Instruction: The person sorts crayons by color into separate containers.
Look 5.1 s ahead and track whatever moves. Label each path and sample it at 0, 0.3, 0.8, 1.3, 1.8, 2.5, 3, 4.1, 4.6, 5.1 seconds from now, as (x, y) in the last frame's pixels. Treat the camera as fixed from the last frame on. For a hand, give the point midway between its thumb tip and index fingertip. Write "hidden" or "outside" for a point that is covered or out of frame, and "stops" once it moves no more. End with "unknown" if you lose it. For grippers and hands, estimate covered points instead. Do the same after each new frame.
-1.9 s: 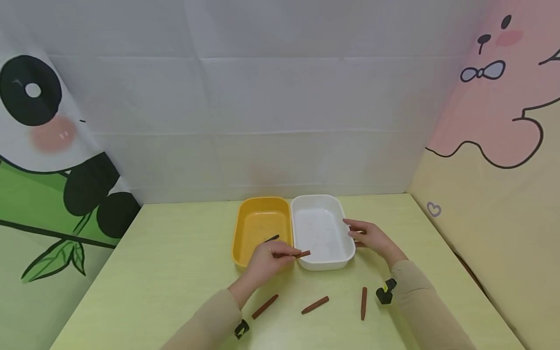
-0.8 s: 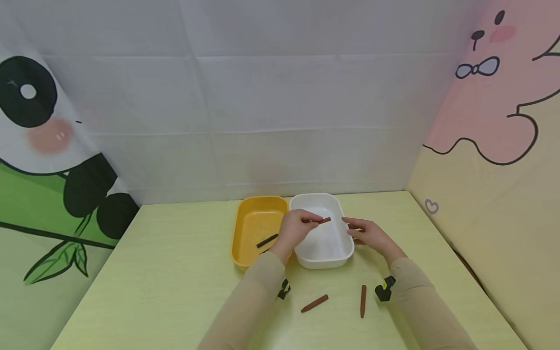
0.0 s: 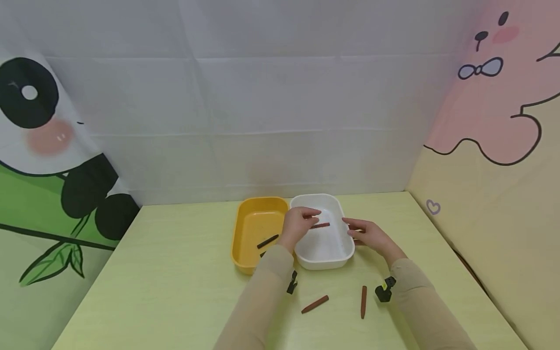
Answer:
brown crayon: (318, 226) (320, 240) stops
brown crayon: (266, 307) (266, 307) (266, 307) (266, 307) (266, 307) (266, 307) (266, 307) (265, 306) (265, 302) (269, 291)
left hand: (311, 216) (311, 219) (312, 228) (303, 242) (284, 260) (265, 287) (263, 299) (261, 305) (261, 302) (264, 291)

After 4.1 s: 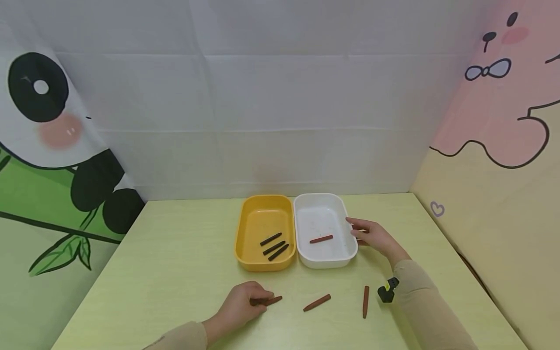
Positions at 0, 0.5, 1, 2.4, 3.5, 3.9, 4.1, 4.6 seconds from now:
brown crayon: (268, 301) (268, 297) (272, 287) (321, 236) (327, 235) (327, 234) (329, 232) (327, 237)
left hand: (263, 300) (263, 297) (267, 287) (314, 237) (321, 236) stops

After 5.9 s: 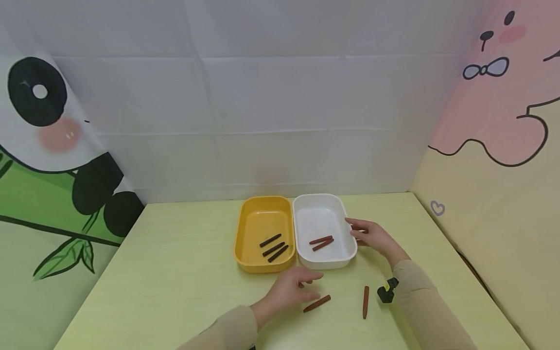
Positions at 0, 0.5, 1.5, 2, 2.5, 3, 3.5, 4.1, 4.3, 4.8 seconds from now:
brown crayon: (317, 303) (317, 303) (319, 303) (323, 298) (326, 274) (325, 247) (320, 230) (320, 224) stops
left hand: (313, 284) (313, 299) (313, 304) (316, 296) (318, 272) (318, 247) (312, 230) (312, 223) stops

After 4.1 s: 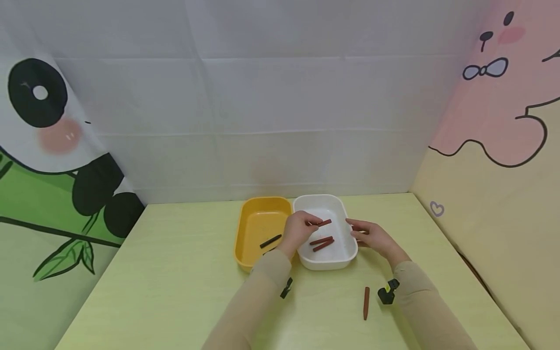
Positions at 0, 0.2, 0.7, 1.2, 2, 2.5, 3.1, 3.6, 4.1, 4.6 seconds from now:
left hand: (312, 224) (313, 223) (313, 223) (313, 219) (336, 242) (355, 270) (362, 293) (360, 302) stops

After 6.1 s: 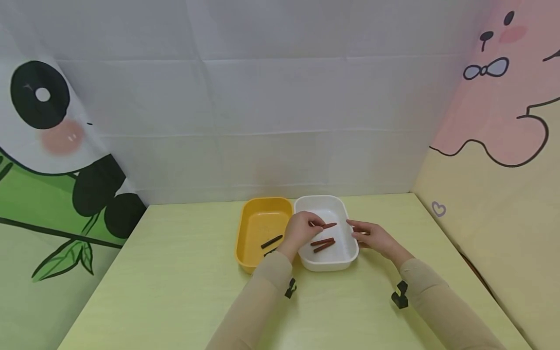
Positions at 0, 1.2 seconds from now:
brown crayon: (325, 227) (320, 238)

